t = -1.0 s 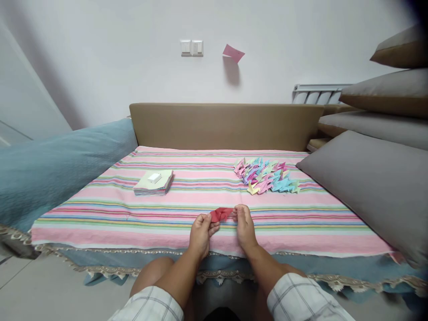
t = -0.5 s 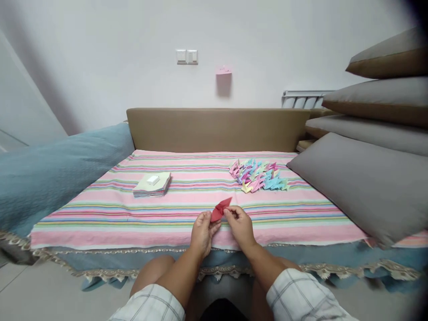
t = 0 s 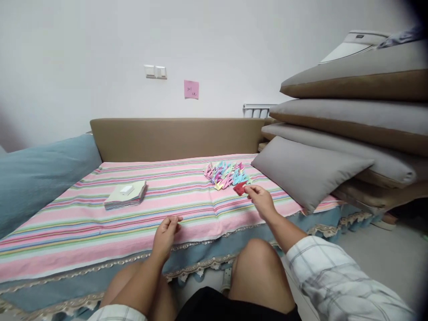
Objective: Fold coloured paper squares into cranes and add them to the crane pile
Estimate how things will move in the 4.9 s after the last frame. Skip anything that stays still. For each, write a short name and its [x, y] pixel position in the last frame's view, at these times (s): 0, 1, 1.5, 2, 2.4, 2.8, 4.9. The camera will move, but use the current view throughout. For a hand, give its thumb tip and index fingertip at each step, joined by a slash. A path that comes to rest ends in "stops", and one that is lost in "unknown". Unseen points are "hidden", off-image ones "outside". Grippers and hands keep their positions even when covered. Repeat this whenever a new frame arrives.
red paper crane: [240, 188] hidden hidden [246, 171] stops

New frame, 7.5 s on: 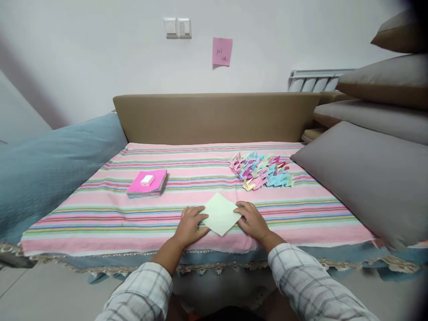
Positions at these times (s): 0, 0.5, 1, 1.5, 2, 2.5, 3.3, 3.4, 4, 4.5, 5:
left hand: [207, 228]/[208, 217] [200, 222]/[204, 216] [201, 216]/[201, 219] [201, 212]/[198, 218] [200, 213]/[197, 218] [202, 221]/[208, 216] [223, 233]/[222, 217] [223, 232]/[222, 217] [222, 232]/[222, 216] [222, 233]/[222, 217] [211, 228]/[213, 219]
right hand: [242, 220]/[233, 212] [244, 218]/[236, 213] [240, 214]/[238, 215] [237, 211]/[242, 216] [236, 212]/[243, 217] [236, 213]/[243, 217] [231, 222]/[229, 213] [227, 226]/[224, 216] [245, 218]/[244, 220] [240, 212]/[240, 207] [241, 213]/[240, 209]

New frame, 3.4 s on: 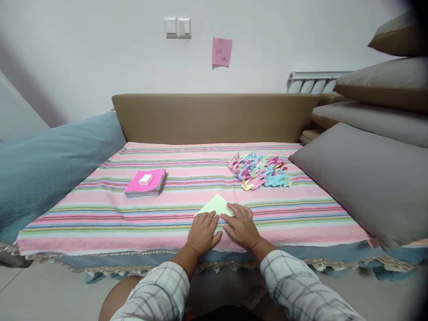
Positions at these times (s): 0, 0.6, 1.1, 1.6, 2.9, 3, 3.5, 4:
left hand: [221, 232]/[221, 216] [220, 231]/[221, 215] [221, 233]/[221, 216] [210, 228]/[211, 218] [211, 219]/[207, 223] [210, 216]/[205, 222] [208, 217]/[206, 213] [208, 217]/[212, 208]
right hand: [225, 226]/[222, 216] [243, 218]/[243, 219] [239, 212]/[239, 207] [239, 213]/[238, 208] [224, 216]/[225, 218] stops

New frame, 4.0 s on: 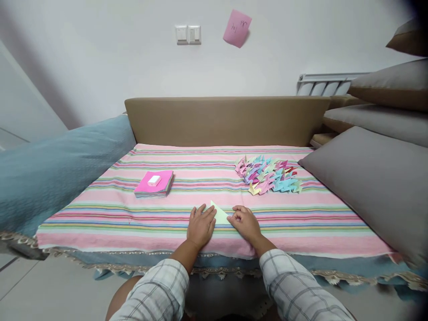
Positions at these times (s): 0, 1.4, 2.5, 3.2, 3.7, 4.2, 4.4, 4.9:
left hand: [214, 220]/[218, 211] [215, 219]/[217, 210] [214, 223]/[216, 209] [213, 222]/[215, 209] [212, 222]/[216, 213] [213, 222]/[213, 207] [214, 222]/[211, 204] [217, 224]/[223, 221]
right hand: [230, 217]/[233, 222] [231, 216]/[235, 221] [226, 230]/[224, 224] [224, 232]/[219, 225] [234, 225]/[231, 223] stops

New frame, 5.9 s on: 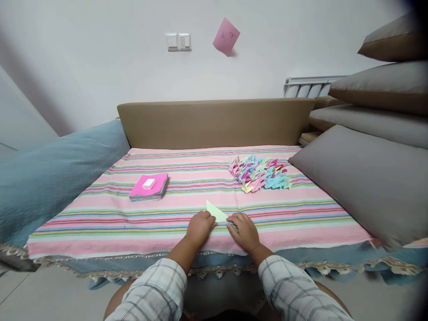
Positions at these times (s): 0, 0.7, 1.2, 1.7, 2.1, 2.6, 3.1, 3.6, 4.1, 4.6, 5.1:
pale green paper square: [216, 213] [220, 219] [218, 214] [217, 214] [218, 212] [217, 214] [218, 212] [216, 215] [217, 218] [216, 199] [218, 201]
left hand: [216, 224]/[213, 224] [215, 227]/[217, 226] [212, 218]/[208, 224] [211, 219]/[209, 220] [211, 220]/[216, 214] [211, 220]/[216, 214] [211, 220]/[216, 214] [209, 220]/[212, 218] [211, 224]/[212, 223] [219, 207]/[214, 211] [217, 210]/[212, 212]
right hand: [229, 225]/[227, 220] [229, 225]/[222, 221] [221, 214]/[225, 220] [220, 214]/[225, 219] [220, 215]/[224, 216] [221, 216]/[217, 209] [220, 215]/[222, 201] [221, 214]/[221, 207] [222, 214]/[222, 211] [220, 207]/[222, 207] [225, 209]/[225, 198]

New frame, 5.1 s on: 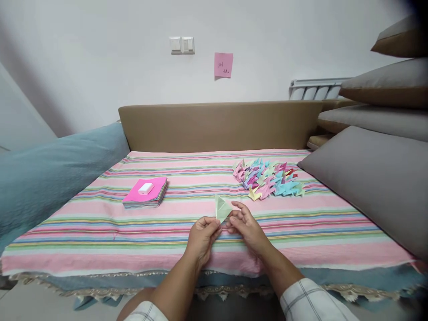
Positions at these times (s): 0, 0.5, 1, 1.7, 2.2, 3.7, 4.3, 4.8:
pale green paper square: [223, 210] [226, 219] [226, 222] [229, 231] [231, 245] [227, 236] [231, 234] [222, 233]
left hand: [221, 220]/[215, 223] [225, 228]/[222, 228] [223, 226]/[219, 223] [226, 233]/[216, 229] [228, 234]/[223, 232] [223, 233]/[221, 236] [217, 225]/[216, 229] [219, 227]/[216, 232]
right hand: [230, 220]/[230, 207] [235, 223]/[232, 217] [232, 226]/[232, 220] [232, 226]/[227, 225] [228, 226]/[230, 230] [230, 232]/[231, 238] [234, 219]/[233, 226] [235, 230]/[228, 221]

